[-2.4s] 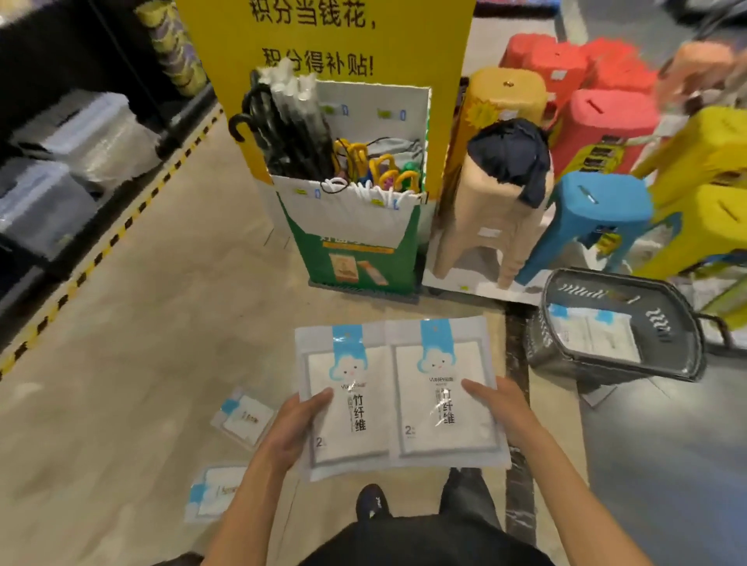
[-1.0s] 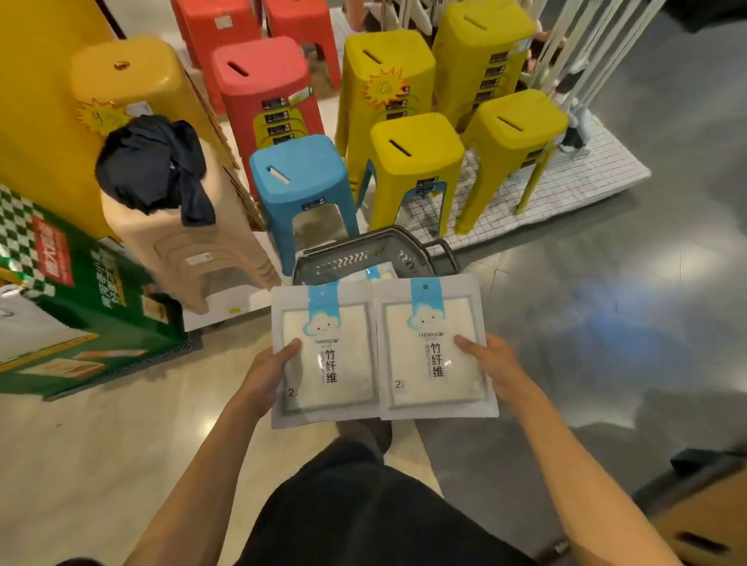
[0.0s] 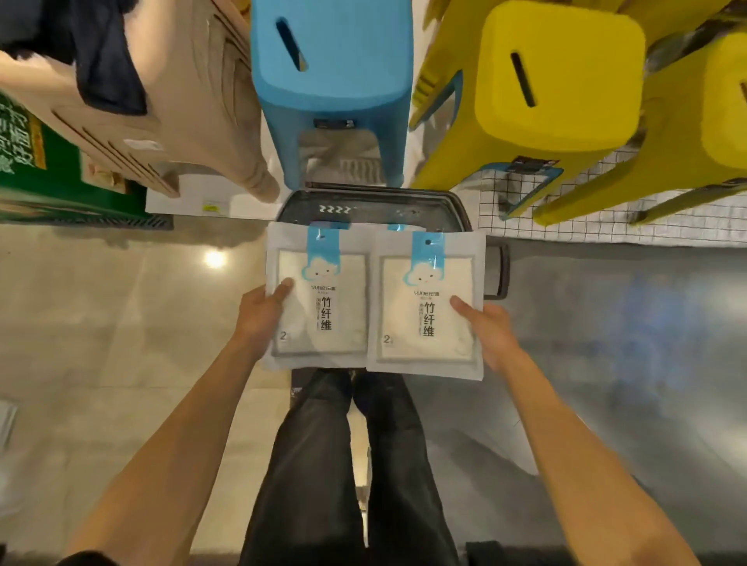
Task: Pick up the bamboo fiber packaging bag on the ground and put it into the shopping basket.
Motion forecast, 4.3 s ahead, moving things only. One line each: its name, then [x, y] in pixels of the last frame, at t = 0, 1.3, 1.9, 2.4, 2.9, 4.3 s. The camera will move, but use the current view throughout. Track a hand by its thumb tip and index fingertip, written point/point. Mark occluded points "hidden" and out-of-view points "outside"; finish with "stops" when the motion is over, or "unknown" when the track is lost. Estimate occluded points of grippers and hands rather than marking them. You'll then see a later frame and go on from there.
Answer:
white and blue bamboo fiber bag: [319, 296] [336, 261] [336, 267] [336, 267] [336, 267] hidden
white and blue bamboo fiber bag: [427, 303] [397, 264] [387, 275] [387, 275] [387, 275] hidden
left hand: [290, 282]/[296, 295] [322, 253]/[318, 257] [320, 274]/[312, 265] [190, 300]/[163, 271] outside outside
right hand: [450, 302]/[450, 303] [408, 264]/[415, 263] [393, 271]/[400, 262] [302, 269]/[296, 233] outside outside

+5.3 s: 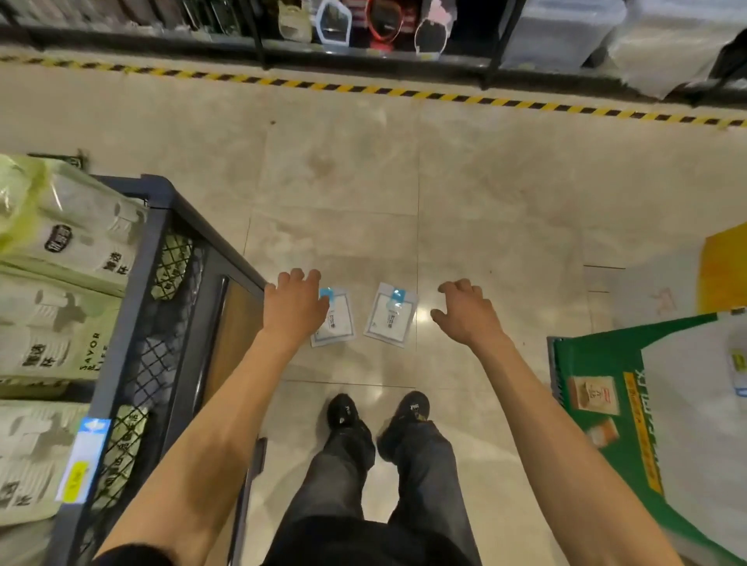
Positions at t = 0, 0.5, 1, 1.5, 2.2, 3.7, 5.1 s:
white and blue bamboo fiber bag: [331, 316] [331, 316] [331, 316] [332, 317] [340, 316] [467, 345] outside
white and blue bamboo fiber bag: [392, 314] [392, 314] [392, 314] [392, 316] [397, 318] [542, 463] outside
left hand: [322, 295]/[311, 278] [332, 302]/[324, 293] [326, 311]/[313, 308] [330, 315]/[307, 316] [334, 308]/[328, 312] [471, 315]/[475, 314] outside
right hand: [435, 310]/[444, 288] [408, 303]/[416, 292] [398, 316]/[409, 310] [392, 320]/[414, 317] [403, 315]/[406, 313] [582, 493]/[582, 483] outside

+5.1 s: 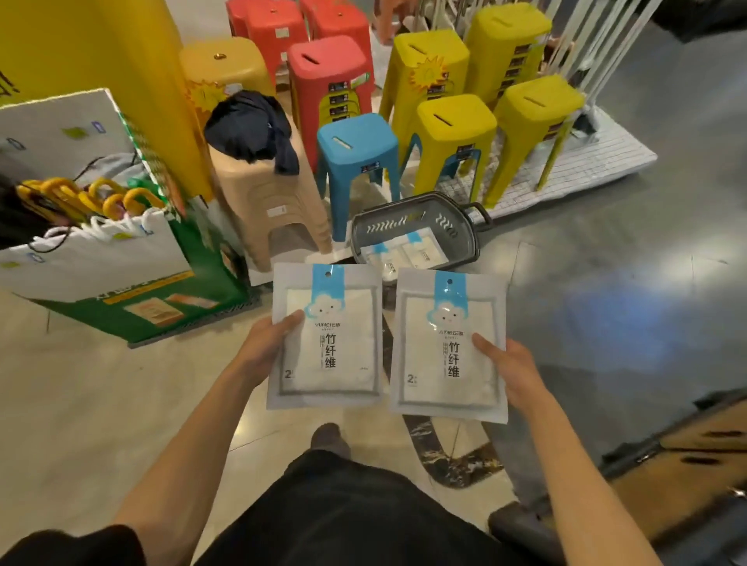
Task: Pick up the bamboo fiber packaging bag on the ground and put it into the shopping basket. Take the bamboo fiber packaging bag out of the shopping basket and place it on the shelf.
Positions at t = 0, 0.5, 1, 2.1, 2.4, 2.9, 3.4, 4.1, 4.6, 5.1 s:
white and blue bamboo fiber bag: [327, 335] [409, 239] [445, 160] [413, 203] [400, 222] [395, 235] [397, 230] [411, 210] stops
white and blue bamboo fiber bag: [449, 344] [498, 264] [503, 195] [447, 225] [433, 242] [424, 252] [422, 251] [635, 334] stops
dark gray plastic shopping basket: [414, 243] [414, 243] [414, 243] [414, 243] [414, 243] [414, 243] [414, 243] [414, 243] [411, 247] [438, 226]
left hand: [302, 315]/[305, 317] [378, 238]/[378, 245] [406, 182]/[407, 188] [388, 232]/[391, 238] [379, 246]/[382, 249] [377, 258]/[373, 259] [379, 255]/[371, 258] [367, 245]/[350, 244] [359, 244]/[354, 257] [376, 207]/[371, 221]
right hand: [472, 337]/[473, 340] [520, 255]/[518, 259] [518, 184]/[516, 189] [453, 218]/[454, 218] [438, 234]/[439, 237] [429, 246]/[431, 246] [434, 244]/[439, 243] [459, 219]/[465, 210] [458, 219]/[467, 226] [494, 195]/[504, 205]

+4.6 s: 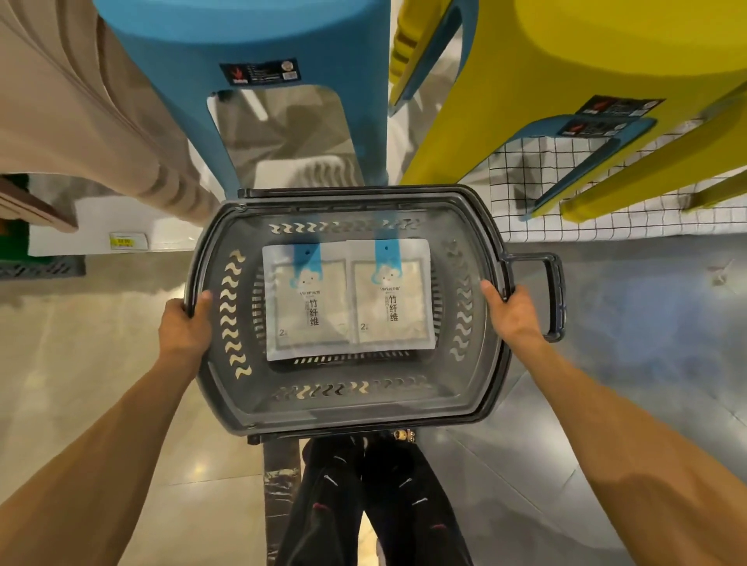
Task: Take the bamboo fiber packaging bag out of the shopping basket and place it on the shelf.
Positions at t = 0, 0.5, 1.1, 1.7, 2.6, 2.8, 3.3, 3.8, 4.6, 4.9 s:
dark gray plastic shopping basket: [349, 312] [443, 449] hidden hidden hidden hidden outside outside outside outside
left hand: [206, 290]/[197, 307] [169, 293]/[165, 319] unknown
right hand: [485, 282]/[500, 297] [618, 344]/[628, 371] unknown

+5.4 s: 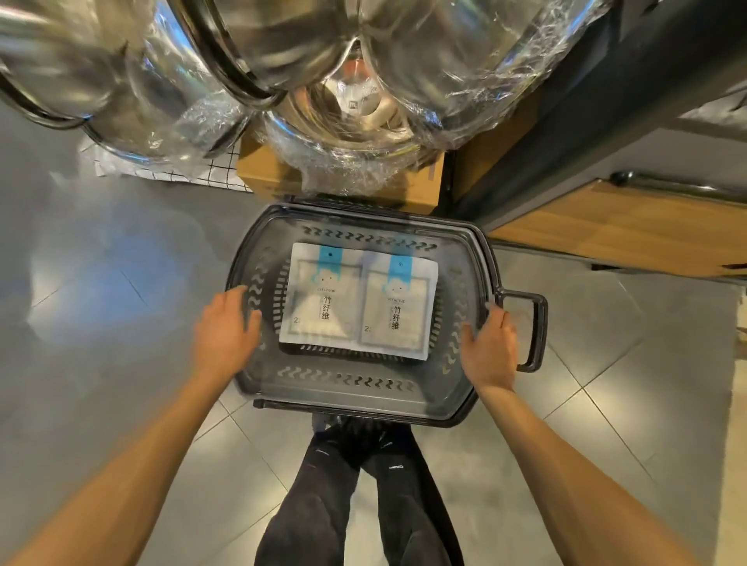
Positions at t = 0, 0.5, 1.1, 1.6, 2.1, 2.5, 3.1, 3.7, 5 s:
white and blue bamboo fiber bag: [323, 296] [323, 296] [323, 296] [323, 301] [296, 329] [266, 469] hidden hidden hidden
white and blue bamboo fiber bag: [397, 306] [397, 306] [397, 306] [412, 285] [409, 299] [442, 360] [615, 372] outside outside
left hand: [255, 314]/[242, 295] [307, 307]/[300, 284] [319, 303]/[293, 280] [313, 299]/[297, 290] [283, 324]/[289, 311] [231, 465]/[257, 436] unknown
right hand: [463, 325]/[486, 312] [414, 321]/[430, 302] [398, 313]/[429, 298] [396, 309]/[429, 304] [409, 327]/[416, 318] [552, 515]/[544, 490] unknown

